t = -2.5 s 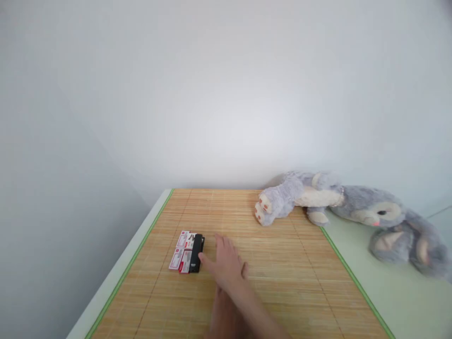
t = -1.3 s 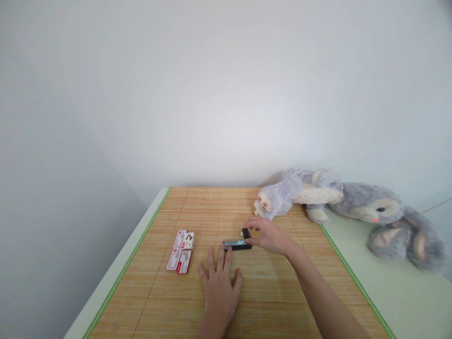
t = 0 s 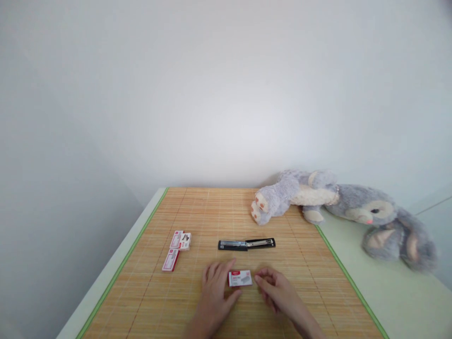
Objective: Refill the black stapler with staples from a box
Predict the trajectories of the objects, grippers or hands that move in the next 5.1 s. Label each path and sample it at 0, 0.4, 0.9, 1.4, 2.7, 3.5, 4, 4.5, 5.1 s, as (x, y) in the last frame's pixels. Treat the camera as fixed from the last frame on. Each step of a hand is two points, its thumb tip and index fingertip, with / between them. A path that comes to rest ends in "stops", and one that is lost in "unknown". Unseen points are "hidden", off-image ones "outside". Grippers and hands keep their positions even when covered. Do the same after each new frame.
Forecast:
black stapler: (246, 244) (246, 244) (246, 244) (246, 244) (244, 252) (244, 251) (244, 252) (232, 253) (234, 252)
red and grey staple box: (240, 278) (243, 274) (231, 274) (242, 273) (244, 275) (244, 275) (244, 275) (244, 275) (235, 270)
left hand: (236, 289)/(236, 263) (226, 283)/(228, 270) (227, 283)/(228, 268) (229, 284)/(229, 269) (231, 261)/(232, 250) (230, 261)/(231, 250) (230, 260)/(230, 249) (232, 260)/(230, 249) (238, 303)/(261, 282)
right hand: (254, 276)/(254, 278) (256, 281)/(251, 268) (237, 273)/(235, 276) (256, 271)/(254, 272) (239, 254)/(236, 251) (249, 262)/(243, 249) (261, 251)/(259, 248) (236, 257)/(237, 255) (237, 259)/(235, 250)

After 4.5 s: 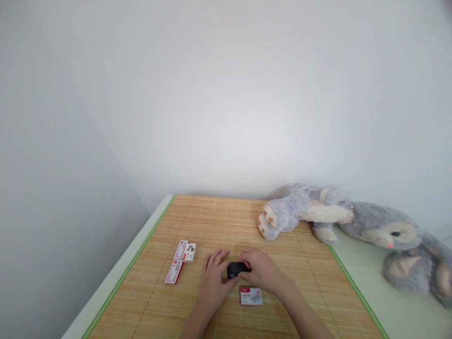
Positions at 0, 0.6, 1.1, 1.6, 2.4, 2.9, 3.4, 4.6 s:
black stapler: (239, 269) (241, 268) (253, 278) stops
red and grey staple box: (251, 297) (241, 290) (234, 284) (239, 285) (239, 285) hidden hidden hidden
white staple box with pink border: (174, 271) (174, 271) (174, 271) (174, 271) (196, 277) (239, 284) (240, 284) hidden
white staple box with pink border: (181, 250) (181, 250) (181, 250) (181, 250) (181, 250) (181, 250) (181, 250) (239, 285)
left hand: (238, 278)/(237, 266) (244, 329)/(270, 307) (234, 302)/(237, 269) (238, 303)/(243, 267) (198, 284)/(195, 270) (242, 300)/(233, 270) (246, 306)/(250, 277) (241, 301)/(249, 270)
right hand: (244, 274)/(245, 272) (244, 278)/(242, 266) (251, 271)/(254, 278) (250, 272)/(250, 277) (265, 289)/(262, 283) (256, 292)/(253, 273) (253, 307)/(248, 272) (254, 307)/(254, 271)

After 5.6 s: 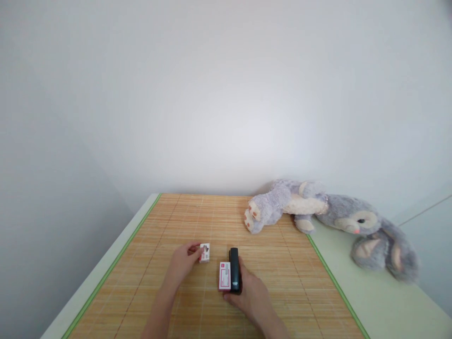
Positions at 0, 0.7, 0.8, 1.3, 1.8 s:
black stapler: (234, 269) (234, 269) (235, 270) (279, 267) (297, 264)
white staple box with pink border: (225, 275) (225, 275) (226, 276) (271, 272) (291, 270)
small white box with stapler picture: (204, 251) (224, 255) (225, 255) (266, 254) (281, 251)
left hand: (203, 248)/(202, 245) (217, 254)/(214, 245) (221, 263)/(216, 249) (275, 279)/(259, 249) (279, 276)/(276, 251)
right hand: (231, 296)/(238, 255) (231, 298)/(236, 254) (231, 296)/(235, 255) (282, 291)/(273, 267) (298, 290)/(292, 269)

